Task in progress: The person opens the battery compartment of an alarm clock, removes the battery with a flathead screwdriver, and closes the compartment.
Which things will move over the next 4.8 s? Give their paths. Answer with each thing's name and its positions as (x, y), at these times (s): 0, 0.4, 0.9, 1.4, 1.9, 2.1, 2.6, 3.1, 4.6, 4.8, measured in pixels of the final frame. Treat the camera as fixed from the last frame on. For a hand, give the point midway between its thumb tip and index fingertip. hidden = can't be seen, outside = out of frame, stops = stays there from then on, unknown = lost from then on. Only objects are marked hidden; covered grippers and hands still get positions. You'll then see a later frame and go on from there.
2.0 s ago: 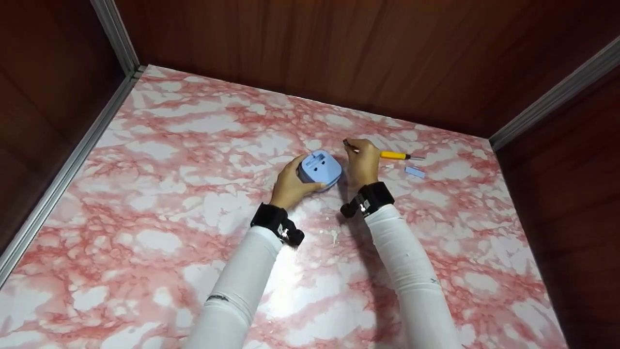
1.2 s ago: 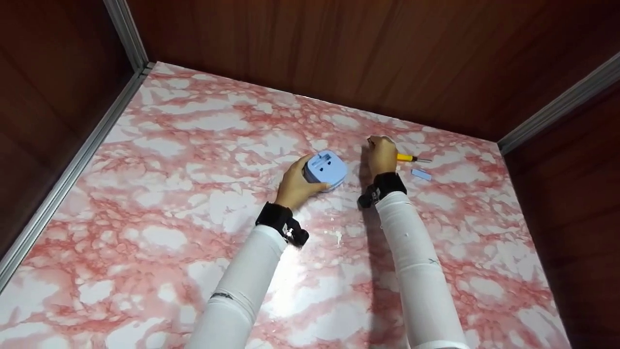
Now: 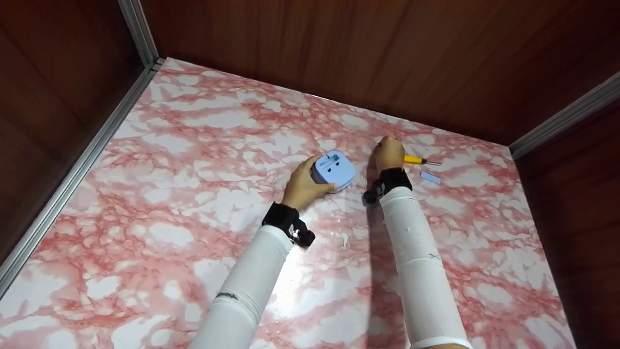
small dark battery: (380, 145) (379, 146) (381, 146) (387, 145) (390, 150) stops
right hand: (384, 144) (384, 144) (385, 144) (388, 145) (372, 145) (362, 151) (348, 165) (346, 167) stops

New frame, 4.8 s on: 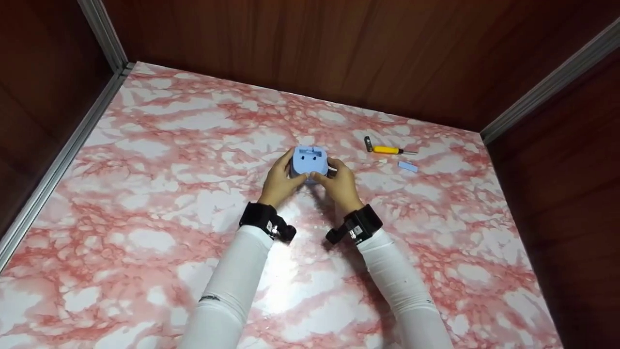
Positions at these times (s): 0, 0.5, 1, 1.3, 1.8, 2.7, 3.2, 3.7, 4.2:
right hand: (324, 164) (324, 164) (328, 165) (333, 165) (364, 153) (407, 152) (406, 156) stops

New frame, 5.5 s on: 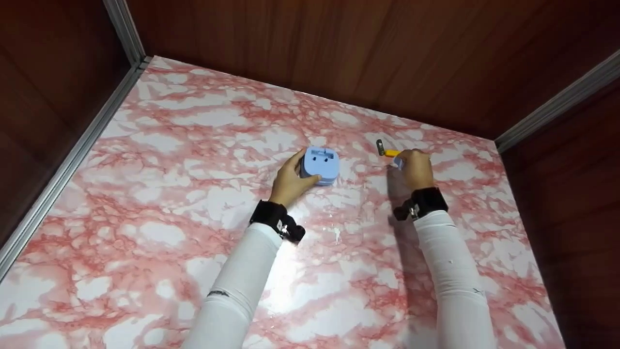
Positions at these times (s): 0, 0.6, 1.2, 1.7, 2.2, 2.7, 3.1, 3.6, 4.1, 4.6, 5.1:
light blue battery cover: (398, 162) (376, 160) (349, 159) (342, 153) (332, 151) (325, 151) (320, 151) (317, 152) (318, 152) hidden hidden
right hand: (399, 159) (377, 160) (356, 153) (351, 147) (341, 145) (331, 146) (327, 146) (324, 147) (324, 148) (321, 151) (320, 152)

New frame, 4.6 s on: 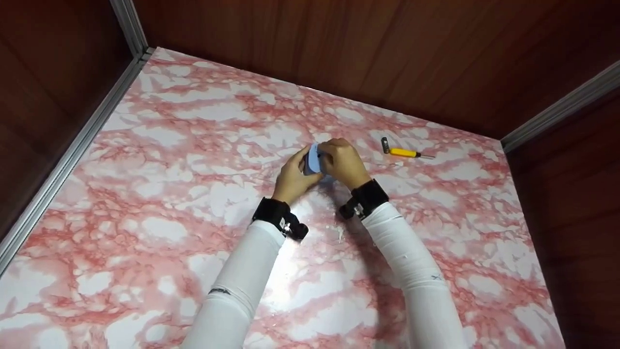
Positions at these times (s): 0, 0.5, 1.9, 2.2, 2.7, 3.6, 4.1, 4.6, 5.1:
right hand: (326, 148) (324, 149) (327, 149) (327, 147) (327, 144) (327, 148) (328, 147) (330, 149) (340, 143)

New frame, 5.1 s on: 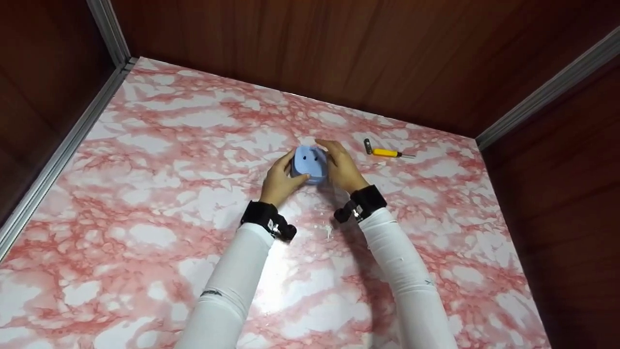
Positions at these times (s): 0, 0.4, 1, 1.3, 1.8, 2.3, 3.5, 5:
right hand: (324, 145) (325, 160) (324, 162) (325, 161) (333, 151) (330, 152) (334, 155) (332, 159)

